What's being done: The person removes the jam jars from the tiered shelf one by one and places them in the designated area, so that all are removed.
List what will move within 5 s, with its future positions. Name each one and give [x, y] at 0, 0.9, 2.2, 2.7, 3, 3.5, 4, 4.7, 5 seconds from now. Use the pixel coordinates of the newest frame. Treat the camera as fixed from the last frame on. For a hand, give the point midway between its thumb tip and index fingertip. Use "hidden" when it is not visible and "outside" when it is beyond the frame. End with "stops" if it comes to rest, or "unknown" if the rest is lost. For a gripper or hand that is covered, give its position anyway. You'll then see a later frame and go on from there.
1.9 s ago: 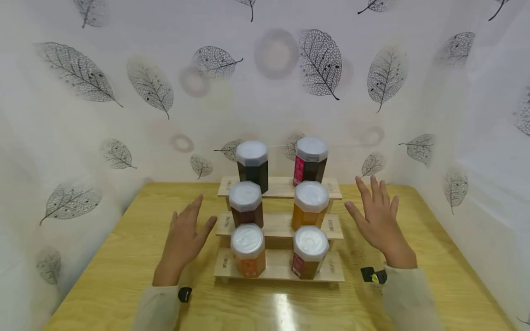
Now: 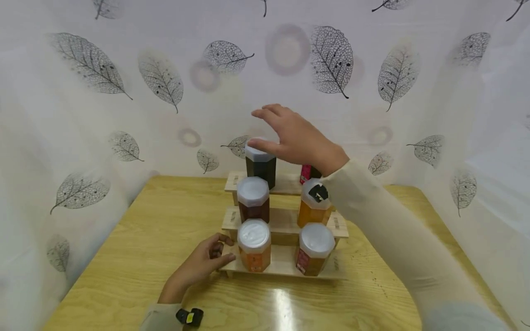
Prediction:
dark green jam jar: [261, 164] [261, 164] [305, 130] [366, 133] [387, 152] [385, 189] [372, 211] [366, 218] [366, 216]
right hand: [251, 130] [245, 158] [292, 105] [359, 115] [382, 136] [380, 177] [367, 199] [362, 206] [359, 205]

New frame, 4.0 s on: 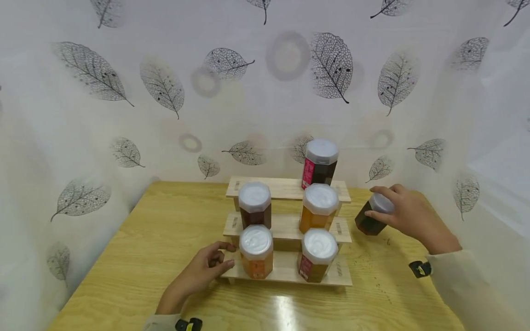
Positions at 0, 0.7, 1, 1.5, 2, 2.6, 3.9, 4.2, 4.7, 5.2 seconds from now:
dark jam jar with pink label: [320, 164] [320, 164] [320, 164] [320, 164] [320, 164] [320, 164] [319, 164] [319, 164] [318, 164] [340, 165]
right hand: [369, 203] [364, 210] [361, 209] [362, 201] [376, 178] [361, 167] [317, 154] [312, 154] [312, 154] [335, 151]

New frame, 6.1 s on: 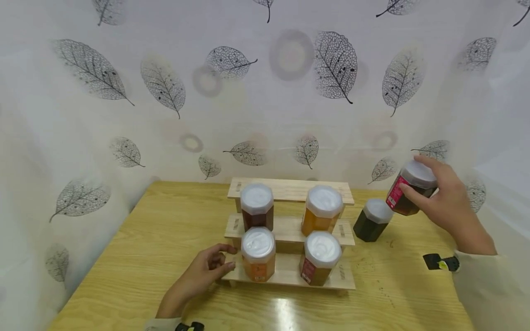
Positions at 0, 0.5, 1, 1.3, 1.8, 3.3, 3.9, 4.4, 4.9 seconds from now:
dark jam jar with pink label: [412, 188] [423, 205] [414, 216] [411, 224] [405, 223] [405, 212] stops
right hand: [409, 174] [421, 193] [413, 203] [412, 210] [405, 211] [390, 195] [365, 196] [346, 197] [326, 201]

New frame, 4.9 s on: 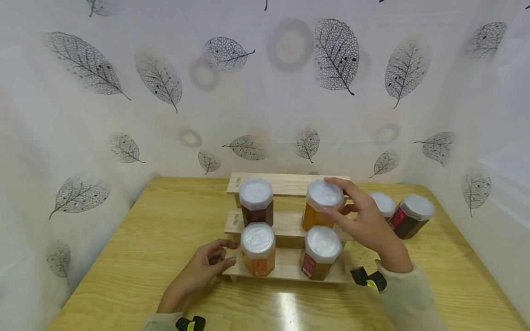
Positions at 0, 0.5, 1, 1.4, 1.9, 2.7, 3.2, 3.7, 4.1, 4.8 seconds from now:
yellow jam jar: [321, 204] [321, 205] [339, 207] [359, 213] [394, 217] [410, 234] [413, 241] [414, 244] [415, 243] [419, 242]
right hand: [327, 196] [316, 198] [333, 199] [357, 204] [393, 207] [411, 225] [415, 231] [416, 234] [417, 232] [421, 224]

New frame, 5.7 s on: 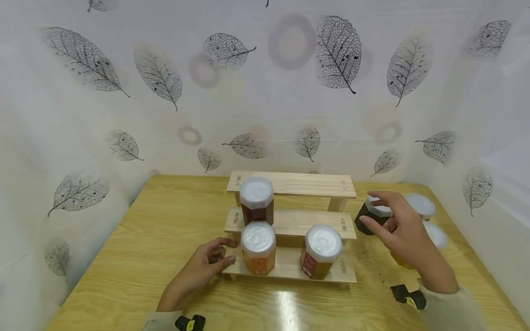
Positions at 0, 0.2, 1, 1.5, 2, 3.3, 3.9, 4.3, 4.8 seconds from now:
reddish-brown jam jar: [257, 200] [257, 200] [257, 200] [257, 200] [257, 200] [256, 198] [279, 198] [294, 201] [316, 201]
right hand: [368, 209] [357, 206] [318, 193] [296, 194] [278, 203] [248, 192] [271, 188] [287, 188] [312, 190]

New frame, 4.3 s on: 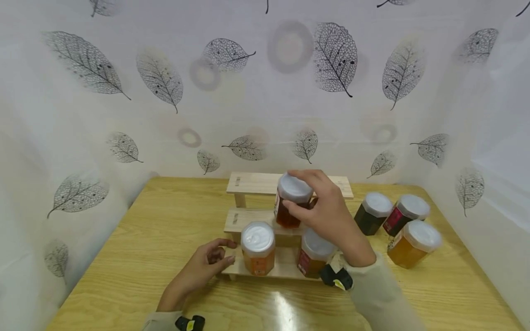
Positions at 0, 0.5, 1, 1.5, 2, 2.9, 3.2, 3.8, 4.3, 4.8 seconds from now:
reddish-brown jam jar: [292, 201] [314, 202] [319, 200] [338, 202] [362, 206] [379, 228] [375, 236] [372, 238] stops
right hand: [286, 188] [310, 189] [318, 189] [338, 189] [362, 194] [379, 218] [373, 227] [370, 229] stops

